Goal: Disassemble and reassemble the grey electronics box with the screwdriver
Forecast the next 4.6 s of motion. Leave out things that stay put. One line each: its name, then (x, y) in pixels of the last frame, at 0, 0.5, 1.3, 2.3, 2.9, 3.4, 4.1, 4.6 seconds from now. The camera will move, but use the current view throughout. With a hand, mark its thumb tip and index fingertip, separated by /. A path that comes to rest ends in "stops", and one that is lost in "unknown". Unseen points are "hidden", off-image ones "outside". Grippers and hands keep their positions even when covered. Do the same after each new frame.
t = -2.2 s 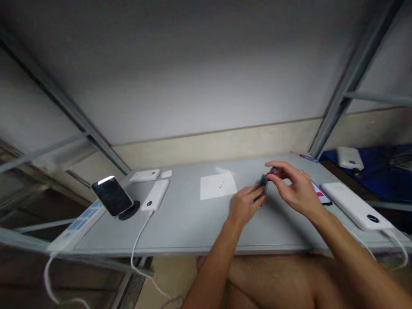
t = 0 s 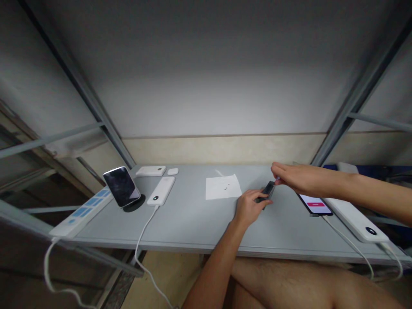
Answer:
grey electronics box: (267, 191) (267, 192) (267, 193) (266, 194) (264, 203) (264, 205) (264, 206) (262, 202)
red-handled screwdriver: (277, 180) (277, 182) (273, 180) (275, 184) (245, 177) (245, 179) (254, 177) (287, 196)
left hand: (272, 202)/(270, 197) (272, 203)/(270, 197) (272, 203)/(270, 196) (265, 199)/(267, 199) (252, 199)/(255, 200) (252, 199)/(254, 201) (250, 198)/(255, 197) (251, 191)/(253, 186)
right hand: (277, 181)/(279, 184) (276, 182)/(277, 183) (272, 179)/(279, 179) (273, 183)/(289, 187) (244, 177)/(249, 181) (244, 178)/(250, 183) (254, 177)/(256, 182) (288, 197)/(285, 204)

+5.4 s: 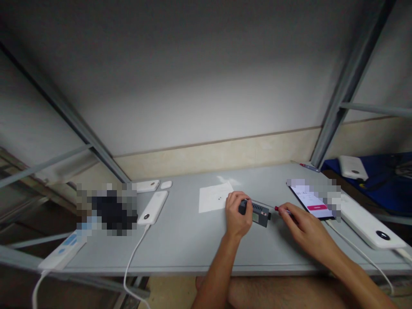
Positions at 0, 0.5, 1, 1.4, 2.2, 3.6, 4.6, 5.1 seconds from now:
red-handled screwdriver: (277, 209) (282, 209) (288, 210) (281, 201) (280, 197) (272, 192) (268, 195) (234, 186)
left hand: (248, 200)/(251, 203) (250, 201)/(255, 203) (255, 207)/(261, 209) (261, 208)/(268, 210) (264, 215)/(271, 208) (266, 215)/(271, 208) (266, 215)/(269, 208) (261, 209)/(263, 202)
right hand: (280, 211)/(278, 217) (283, 212)/(278, 213) (292, 212)/(291, 198) (280, 201)/(274, 201) (280, 192)/(276, 194) (288, 187)/(271, 187) (261, 193)/(269, 187) (232, 179)/(244, 184)

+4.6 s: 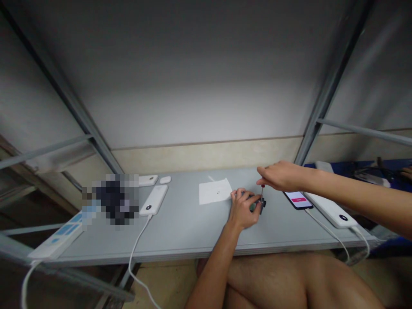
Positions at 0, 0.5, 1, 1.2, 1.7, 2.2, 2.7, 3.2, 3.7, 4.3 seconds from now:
grey electronics box: (256, 203) (254, 199) (254, 201) (255, 199) stops
red-handled screwdriver: (263, 185) (234, 179) (228, 184) (234, 180) (270, 192) (273, 194) (270, 194) (272, 193) stops
left hand: (260, 204)/(263, 198) (256, 199)/(258, 193) (253, 200)/(254, 197) (253, 198)/(255, 194) (242, 192)/(243, 189) (246, 193)/(247, 192) (245, 192)/(248, 193) (247, 193)/(250, 192) (249, 195)/(253, 194) (250, 198)/(253, 188)
right hand: (258, 182)/(264, 179) (233, 173)/(242, 178) (226, 180)/(234, 185) (232, 176)/(239, 182) (272, 189)/(275, 201) (276, 189)/(276, 201) (272, 189)/(275, 203) (275, 191)/(277, 196) (279, 195)/(275, 192) (277, 195)/(273, 192)

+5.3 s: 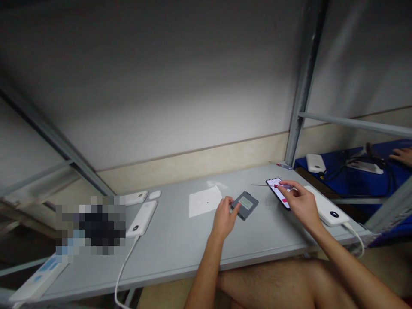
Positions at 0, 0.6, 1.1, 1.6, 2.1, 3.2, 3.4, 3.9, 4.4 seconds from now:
grey electronics box: (244, 205) (247, 205) (246, 205) (246, 206) (250, 209) (248, 211) stops
red-handled screwdriver: (274, 186) (272, 186) (260, 183) (255, 187) (257, 192) (260, 194) (258, 194) (256, 195) (252, 196)
left hand: (237, 204)/(235, 204) (247, 215)/(247, 204) (250, 214)/(244, 197) (250, 217)/(251, 200) (258, 221)/(253, 204) (261, 227)/(255, 206) stops
right hand: (277, 185)/(279, 184) (276, 184)/(279, 183) (264, 178)/(263, 176) (257, 182)/(255, 180) (258, 183)/(257, 181) (262, 185)/(259, 183) (261, 185)/(257, 184) (256, 188)/(254, 186) (250, 189)/(246, 191)

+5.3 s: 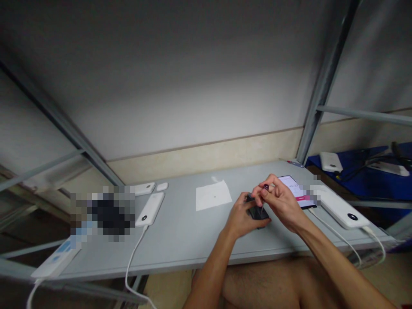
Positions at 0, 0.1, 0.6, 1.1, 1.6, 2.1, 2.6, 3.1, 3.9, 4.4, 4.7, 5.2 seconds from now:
grey electronics box: (256, 209) (257, 209) (256, 209) (258, 212) (250, 203) (257, 205) (251, 204) (244, 204) stops
red-handled screwdriver: (265, 192) (263, 192) (264, 194) (256, 196) (274, 184) (224, 199) (227, 197) (271, 184) (276, 193) (270, 195) stops
tiny black screw: (214, 196) (214, 196) (214, 196) (214, 196) (214, 196) (214, 196) (214, 194) (246, 180) hidden hidden hidden hidden
left hand: (270, 223)/(265, 203) (269, 223)/(265, 205) (269, 223)/(265, 204) (268, 222)/(263, 201) (263, 214)/(255, 195) (262, 215)/(257, 191) (257, 213)/(258, 194) (242, 212)/(248, 196) (244, 199)/(241, 192) (244, 198)/(244, 198) (245, 198)/(244, 201) (248, 201)/(245, 201)
right hand: (260, 189)/(262, 189) (260, 187)/(259, 188) (262, 185)/(259, 193) (252, 198)/(253, 196) (279, 176)/(282, 178) (223, 201)/(228, 200) (226, 197)/(231, 200) (274, 183)/(279, 186) (282, 192)/(283, 195) (275, 192)/(278, 195) stops

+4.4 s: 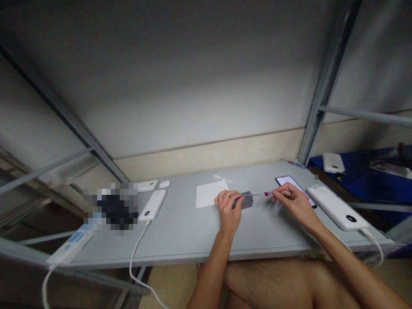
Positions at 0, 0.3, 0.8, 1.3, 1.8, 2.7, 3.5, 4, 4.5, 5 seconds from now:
red-handled screwdriver: (268, 194) (267, 194) (268, 195) (275, 201) (274, 203) (277, 186) (273, 189) (271, 191) stops
left hand: (242, 197)/(242, 197) (243, 197)/(242, 199) (246, 199)/(244, 200) (252, 204)/(251, 205) (258, 209)/(254, 210) (248, 199)/(244, 191) (253, 204)/(251, 196) (254, 204)/(252, 195) stops
right hand: (272, 191)/(276, 195) (271, 192)/(274, 194) (272, 193)/(274, 194) (281, 201)/(280, 204) (276, 204)/(275, 200) (279, 183)/(278, 183) (274, 186)/(274, 186) (272, 190)/(272, 189) (271, 193)/(270, 192) (274, 193)/(271, 190)

